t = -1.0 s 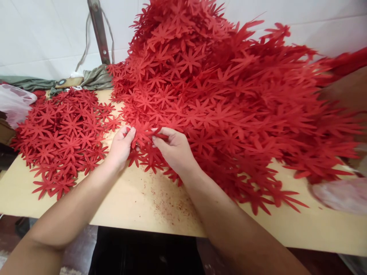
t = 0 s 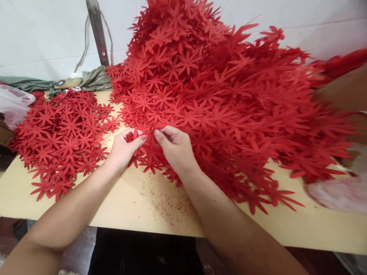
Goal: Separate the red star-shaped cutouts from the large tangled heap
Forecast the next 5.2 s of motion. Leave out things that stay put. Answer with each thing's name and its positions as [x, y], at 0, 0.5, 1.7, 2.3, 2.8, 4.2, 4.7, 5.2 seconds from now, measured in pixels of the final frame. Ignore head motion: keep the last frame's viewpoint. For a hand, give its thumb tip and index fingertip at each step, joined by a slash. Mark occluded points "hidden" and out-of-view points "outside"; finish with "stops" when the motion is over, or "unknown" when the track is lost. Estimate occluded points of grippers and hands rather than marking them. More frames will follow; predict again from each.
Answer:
red star-shaped fabric cutout stack: [149, 133] [146, 128] [147, 131] [155, 133] [151, 133] [150, 136] [155, 138] [157, 139]
left hand: [153, 135]/[141, 139] [150, 131]/[138, 137] [149, 129]/[144, 147] [156, 138]/[148, 140] [151, 134]/[150, 134] [149, 136]/[139, 137] [152, 139]/[144, 141] [159, 142]/[151, 144]
right hand: [152, 131]/[153, 136] [165, 125]/[171, 107] [146, 135]/[147, 136] [158, 125]/[163, 132] [154, 131]/[158, 143] unknown

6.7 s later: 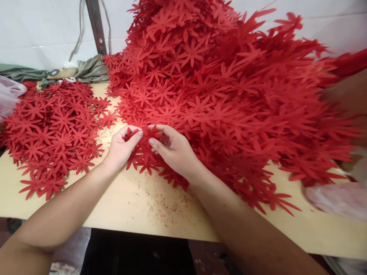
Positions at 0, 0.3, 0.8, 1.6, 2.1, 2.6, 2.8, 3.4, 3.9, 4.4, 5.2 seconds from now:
red star-shaped fabric cutout stack: [145, 134] [150, 132] [146, 131] [155, 124] [149, 134] [149, 127] [149, 128] [144, 129] [151, 132] [160, 135] [154, 134]
left hand: [148, 132]/[141, 135] [152, 134]/[144, 131] [140, 126]/[132, 133] [142, 125]/[141, 132] [154, 133]/[146, 139] [143, 126]/[135, 133] [149, 129]/[140, 136] [135, 124]/[129, 129] [154, 132]/[146, 136] [165, 142]/[156, 138] [150, 136]/[154, 129]
right hand: [149, 140]/[149, 136] [151, 138]/[161, 148] [153, 138]/[155, 139] [167, 122]/[184, 143] [151, 137]/[157, 147] [159, 130]/[164, 135] [156, 132]/[161, 136] [157, 132]/[163, 136] [158, 132]/[159, 126] [164, 128]/[164, 133] unknown

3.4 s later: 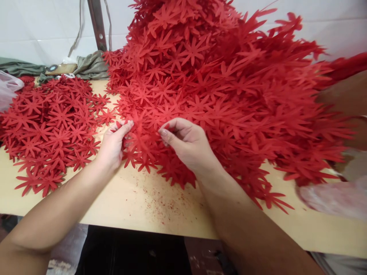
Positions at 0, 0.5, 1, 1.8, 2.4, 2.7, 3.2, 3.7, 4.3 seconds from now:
red star-shaped fabric cutout stack: [143, 126] [150, 129] [159, 132] [153, 132] [148, 136] [153, 134] [157, 132] [150, 129] [153, 135]
left hand: [135, 121]/[128, 126] [153, 129]/[145, 133] [164, 139]/[155, 136] [149, 133]/[153, 127] [152, 130]/[151, 133] [157, 130]/[152, 135] [162, 136]/[154, 135] [145, 123]/[140, 129] [158, 135]/[150, 141]
right hand: [156, 129]/[162, 134] [157, 129]/[158, 123] [164, 126]/[163, 131] unknown

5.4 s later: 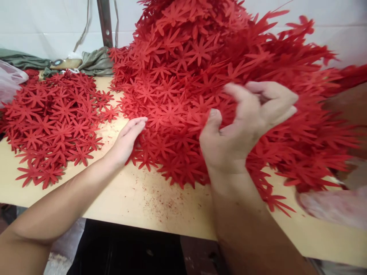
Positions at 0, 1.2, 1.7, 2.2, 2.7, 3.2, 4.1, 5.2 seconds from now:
red star-shaped fabric cutout stack: [150, 122] [166, 127] [148, 131] [161, 126] [150, 129] [158, 121] [155, 125] [167, 124]
left hand: [146, 124]/[149, 121] [154, 124]/[157, 120] [140, 117]/[137, 124] [153, 127]/[153, 123] [144, 120]/[141, 128] [138, 124]/[136, 123] [144, 123]/[145, 125] [156, 143]/[160, 127]
right hand: [210, 111]/[220, 91] [167, 119]/[177, 137] [151, 136]/[156, 135] [163, 121]/[183, 140] [152, 136]/[157, 135] [174, 122]/[178, 121] [162, 128]/[167, 137] [170, 129]/[171, 137]

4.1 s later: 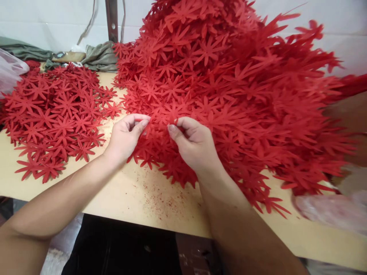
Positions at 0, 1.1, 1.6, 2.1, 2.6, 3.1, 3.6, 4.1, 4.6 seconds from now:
red star-shaped fabric cutout stack: [159, 122] [171, 122] [166, 125] [166, 107] [103, 99] hidden hidden hidden hidden
red star-shaped fabric cutout stack: hidden hidden hidden hidden hidden [151, 107] [175, 118] [166, 111] [170, 113]
left hand: [148, 120]/[149, 122] [159, 141]/[163, 125] [162, 131]/[161, 137] [151, 118]/[162, 106] [114, 114]/[109, 114] [141, 101]/[138, 107] [168, 123]/[171, 128] [159, 111]/[160, 115] [145, 107]/[147, 100]
right hand: [166, 126]/[171, 135] [174, 127]/[175, 135] [165, 132]/[188, 151] unknown

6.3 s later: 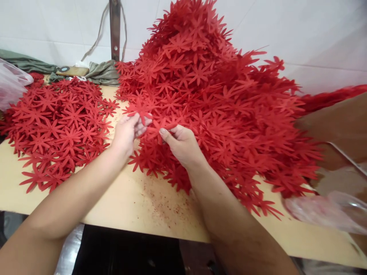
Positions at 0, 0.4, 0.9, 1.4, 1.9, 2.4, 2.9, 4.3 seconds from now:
red star-shaped fabric cutout stack: [159, 125] [162, 125] [162, 123] [162, 123] [163, 121] [163, 126] [166, 126] [168, 128]
left hand: [139, 115]/[140, 116] [148, 133]/[151, 123] [158, 125]/[154, 122] [161, 122]/[154, 124] [160, 116]/[153, 120] [163, 121]/[153, 123] [167, 125]/[156, 126] [175, 129]/[165, 126]
right hand: [156, 128]/[161, 136] [164, 121]/[167, 134] [161, 125]/[167, 131] [157, 131]/[162, 132] [172, 120]/[171, 125] [165, 127]/[165, 128] [165, 124]/[179, 136] [163, 123]/[177, 139]

